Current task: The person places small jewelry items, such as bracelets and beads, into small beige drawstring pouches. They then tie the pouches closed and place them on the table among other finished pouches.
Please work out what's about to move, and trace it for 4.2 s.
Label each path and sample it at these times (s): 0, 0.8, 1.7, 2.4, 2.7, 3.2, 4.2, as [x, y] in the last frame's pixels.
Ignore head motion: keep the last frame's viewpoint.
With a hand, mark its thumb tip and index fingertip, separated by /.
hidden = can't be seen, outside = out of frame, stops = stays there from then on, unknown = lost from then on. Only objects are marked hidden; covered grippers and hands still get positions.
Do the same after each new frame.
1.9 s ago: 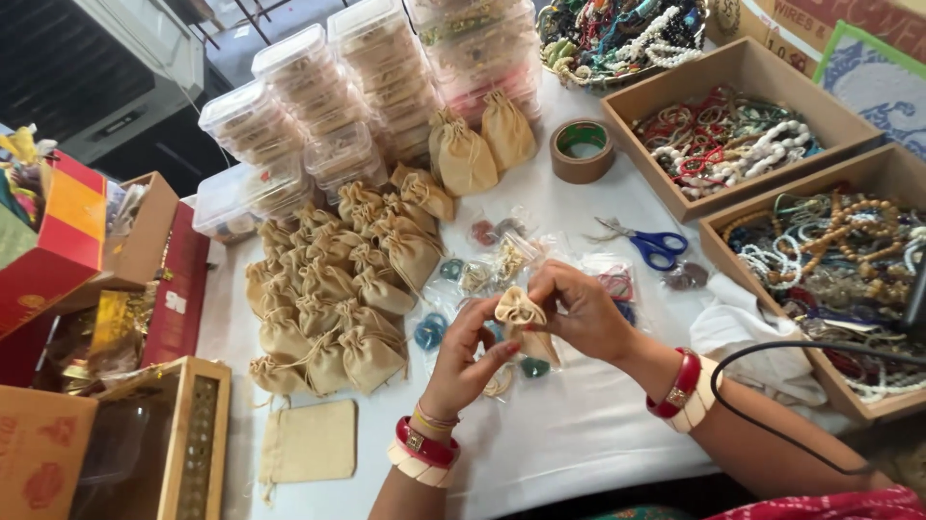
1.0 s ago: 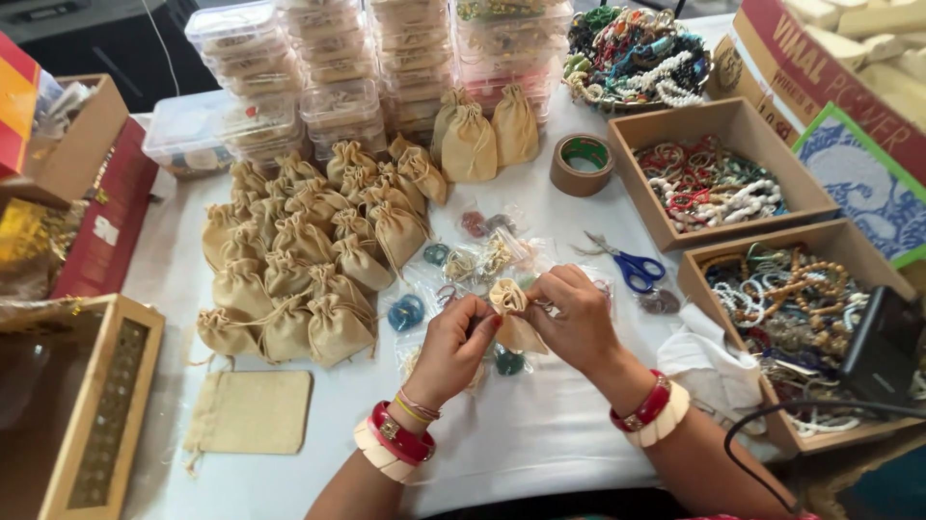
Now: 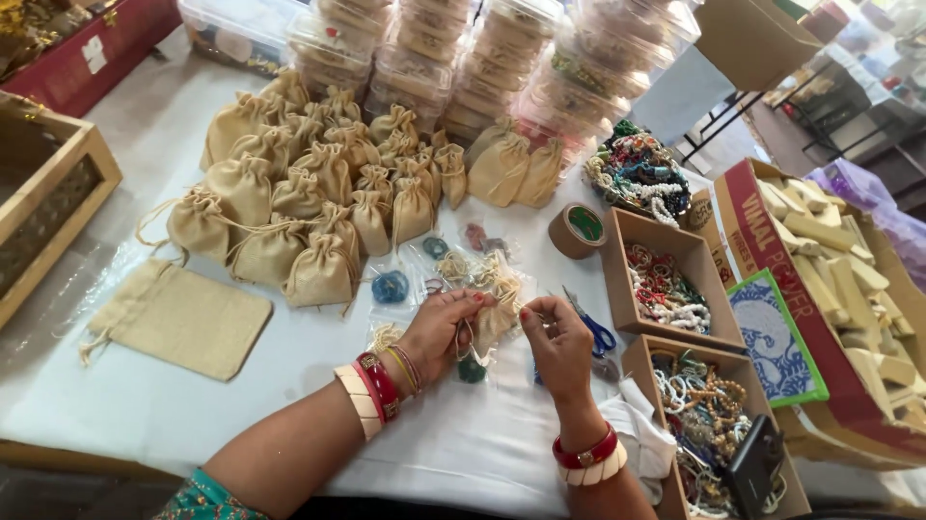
small beige drawstring pouch: [495, 312] [495, 301] [493, 301] [500, 353] [481, 331] [481, 328] [479, 335]
left hand: [479, 297]/[491, 301] [500, 322]/[501, 317] [474, 295]/[484, 300] [496, 313]/[492, 318] [478, 294]/[483, 297] [474, 298]/[474, 295] [474, 303]/[471, 306]
right hand: [525, 312]/[527, 313] [514, 324]/[512, 318] [524, 333]/[523, 320] [510, 326]/[520, 316] [508, 350]/[500, 295] [476, 352]/[483, 309] [489, 323]/[496, 305]

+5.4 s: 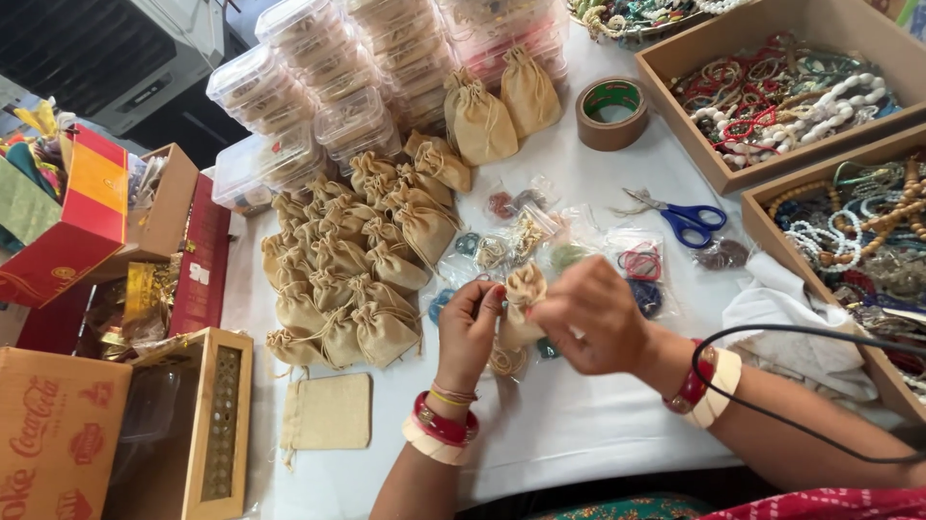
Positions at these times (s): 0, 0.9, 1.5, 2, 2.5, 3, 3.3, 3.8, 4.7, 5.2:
small beige drawstring pouch: [521, 306] [537, 291] [531, 311] [516, 334] [501, 347] [510, 333] [502, 327] [503, 321] [483, 328] [491, 326]
left hand: [497, 289]/[503, 291] [501, 294]/[507, 289] [516, 301]/[524, 301] [520, 311]/[528, 302] [524, 316]/[514, 314] [521, 325]/[512, 309] [513, 318]/[513, 310] [520, 322]/[512, 318] [497, 300]/[489, 289] [488, 306]/[495, 295]
right hand: [545, 312]/[538, 303] [507, 357]/[509, 355] [547, 294]/[552, 290] [552, 303]/[545, 295] [536, 306]/[531, 293] [535, 305]/[546, 297] [542, 292]/[540, 295] [545, 297]/[546, 295] stops

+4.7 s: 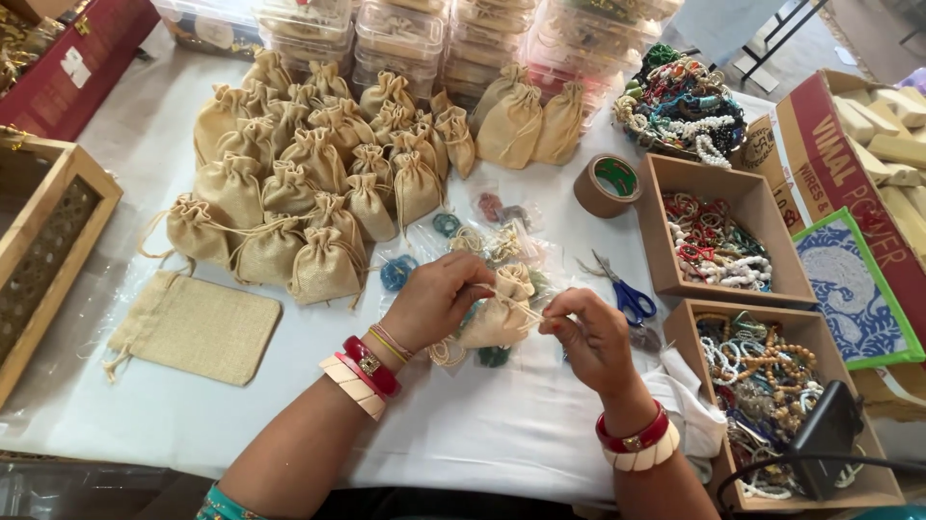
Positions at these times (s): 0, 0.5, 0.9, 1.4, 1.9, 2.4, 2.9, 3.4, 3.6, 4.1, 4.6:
small beige drawstring pouch: [498, 313] [500, 315] [496, 305] [485, 303] [494, 300] [505, 284] [584, 167] [569, 152] stops
beige drawstring pouch: [198, 326] [198, 326] [198, 326] [198, 326] [198, 326] [198, 326] [198, 326] [198, 326] [198, 326] [198, 326] [222, 282]
left hand: [488, 292]/[486, 277] [474, 293]/[490, 286] [459, 283]/[469, 276] [451, 280]/[467, 265] [478, 291]/[488, 270] [496, 288]/[504, 251] [499, 256]/[490, 232] [490, 257]/[482, 230] [484, 250]/[475, 223] [302, 240]/[267, 224] [227, 295]/[212, 294]
right hand: [549, 317]/[551, 312] [542, 315]/[543, 306] [549, 308]/[543, 304] [525, 314]/[520, 309] [521, 308]/[523, 298] [510, 297]/[516, 282] [595, 159]/[596, 151] [628, 142]/[623, 122] [630, 224]/[626, 224] [499, 365]/[493, 362] [512, 339]/[498, 335]

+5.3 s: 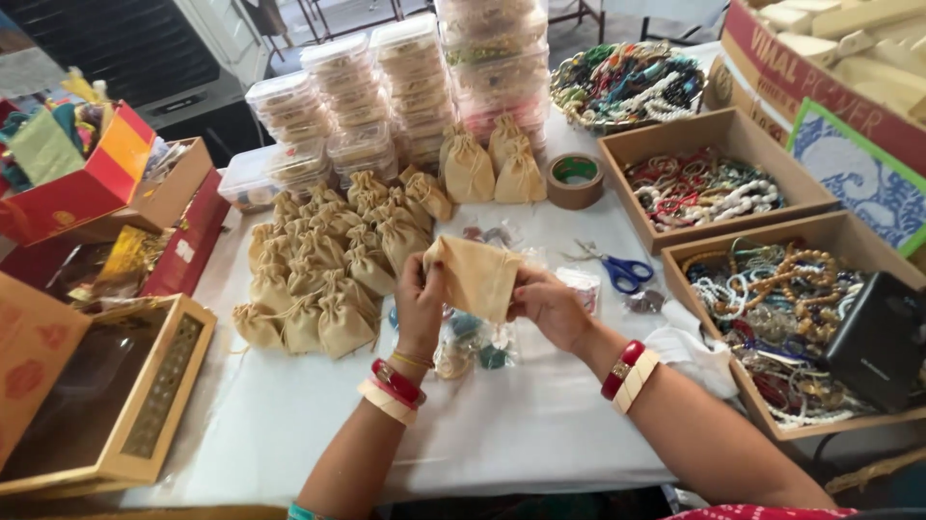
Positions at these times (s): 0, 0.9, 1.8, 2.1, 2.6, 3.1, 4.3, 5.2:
beige drawstring pouch: [475, 277] [499, 298] [456, 291] [434, 287] [482, 303] [462, 309] [491, 297] [511, 302]
clear packet of pale green beads: [516, 291] [516, 291] [516, 291] [515, 297] [495, 293] [456, 295] hidden hidden
left hand: [438, 265]/[444, 263] [508, 336]/[479, 269] [480, 306]/[446, 264] [461, 299]/[417, 262] [497, 320]/[477, 272] [508, 326]/[468, 268] [457, 290]/[452, 279] [463, 295]/[456, 294]
right hand: [510, 289]/[491, 277] [522, 294]/[517, 287] [558, 288]/[550, 266] [524, 316]/[511, 287] [511, 300]/[504, 305] [477, 346]/[475, 311] [545, 291]/[539, 279] [558, 270]/[557, 263]

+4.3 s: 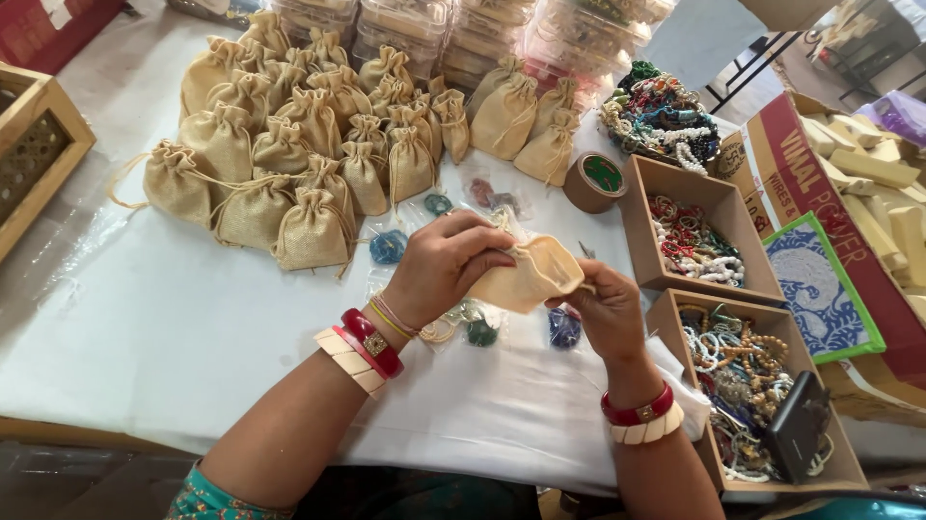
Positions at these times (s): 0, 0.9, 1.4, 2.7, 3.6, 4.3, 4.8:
beige drawstring pouch: [524, 274] [551, 290] [538, 277] [539, 248] [543, 158] stops
left hand: [507, 255]/[503, 239] [507, 263]/[499, 258] [508, 255]/[499, 249] [516, 262]/[517, 224] [475, 224]/[456, 182] [403, 149]/[387, 139] outside
right hand: [563, 287]/[559, 271] [599, 273]/[601, 266] [619, 264]/[617, 257] [559, 245]/[561, 236] [573, 192]/[583, 177] [517, 293]/[514, 285] [508, 300]/[504, 293]

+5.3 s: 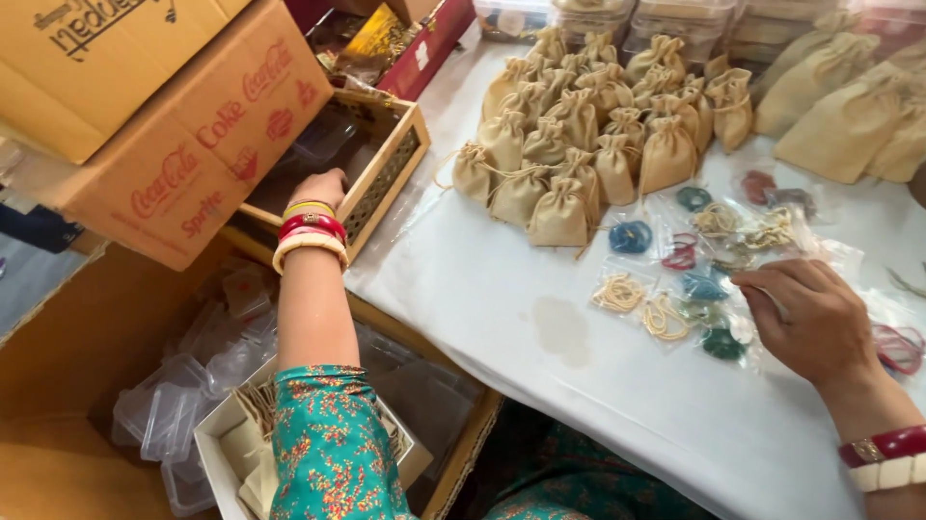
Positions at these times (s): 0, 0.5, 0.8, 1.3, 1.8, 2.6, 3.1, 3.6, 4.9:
clear plastic bag of trinkets: hidden hidden [358, 84] [374, 86] outside [365, 44] hidden hidden hidden
white cardboard box of empty pouches: [268, 441] [268, 441] [268, 441] [268, 441] [268, 441] [268, 441] [268, 441] [322, 447] [323, 150]
left hand: [334, 194]/[344, 184] [428, 114]/[411, 102] [435, 121]/[417, 111] [438, 74]/[428, 83] outside [347, 46]/[330, 12] [295, 307]/[277, 301] [283, 371]/[266, 365] [192, 201]/[147, 205]

